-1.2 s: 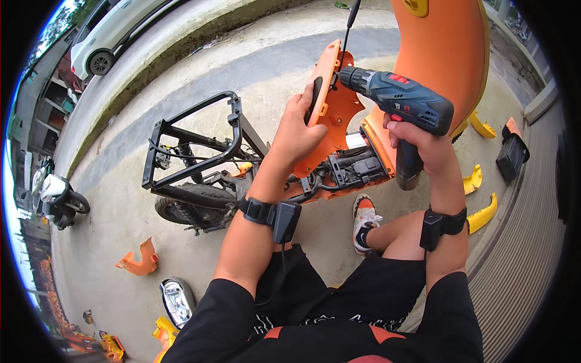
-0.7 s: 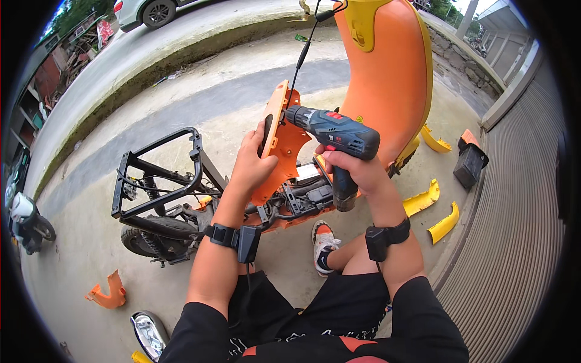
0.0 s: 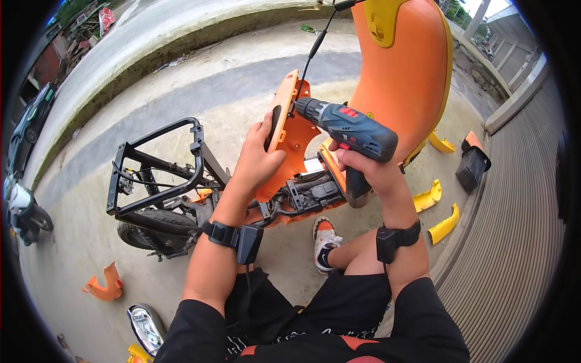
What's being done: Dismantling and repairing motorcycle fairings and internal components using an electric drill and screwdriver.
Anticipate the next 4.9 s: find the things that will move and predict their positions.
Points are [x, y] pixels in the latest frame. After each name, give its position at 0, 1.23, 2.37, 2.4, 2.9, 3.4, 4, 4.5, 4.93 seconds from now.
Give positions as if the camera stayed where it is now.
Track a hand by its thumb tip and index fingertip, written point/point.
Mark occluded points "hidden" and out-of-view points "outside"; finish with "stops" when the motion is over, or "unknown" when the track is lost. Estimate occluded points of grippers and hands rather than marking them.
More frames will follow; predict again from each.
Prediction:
blue-grey cordless drill: [356, 134] [295, 180] [281, 207] [279, 207] [290, 206] stops
orange handlebar cover with black oval display: [289, 136] [256, 119] [276, 130] [275, 129] [274, 126] [298, 124] [299, 133] [277, 134] [264, 125]
left hand: [277, 152]/[269, 114] [250, 128]/[225, 108] [265, 136]/[246, 115] [263, 135]/[244, 114] [253, 128]/[254, 110] [256, 119]/[270, 110] [287, 125]/[283, 110] [232, 120]/[266, 106] [240, 116]/[260, 103]
right hand: [341, 152]/[339, 141] [308, 187]/[303, 168] [285, 197]/[277, 186] [286, 196]/[280, 186] [306, 132]/[320, 110] [335, 129]/[337, 112] [322, 144]/[316, 138] [329, 129]/[328, 115] [294, 162]/[299, 137]

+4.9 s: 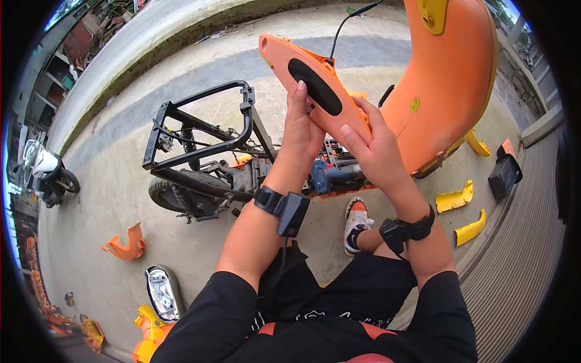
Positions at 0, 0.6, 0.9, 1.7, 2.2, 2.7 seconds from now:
orange handlebar cover with black oval display: [318, 91] [350, 74] [355, 72] [329, 77] [318, 102] [370, 121]
left hand: [295, 80]/[313, 71] [311, 89]/[320, 91] [314, 88]/[323, 84] [296, 98]/[303, 87] [276, 108]/[300, 102] [307, 151]/[305, 145]
right hand: [347, 129]/[352, 106] [406, 99]/[390, 93] [415, 98]/[397, 90] [392, 113]/[368, 102] [357, 140]/[349, 125] [351, 145]/[361, 137]

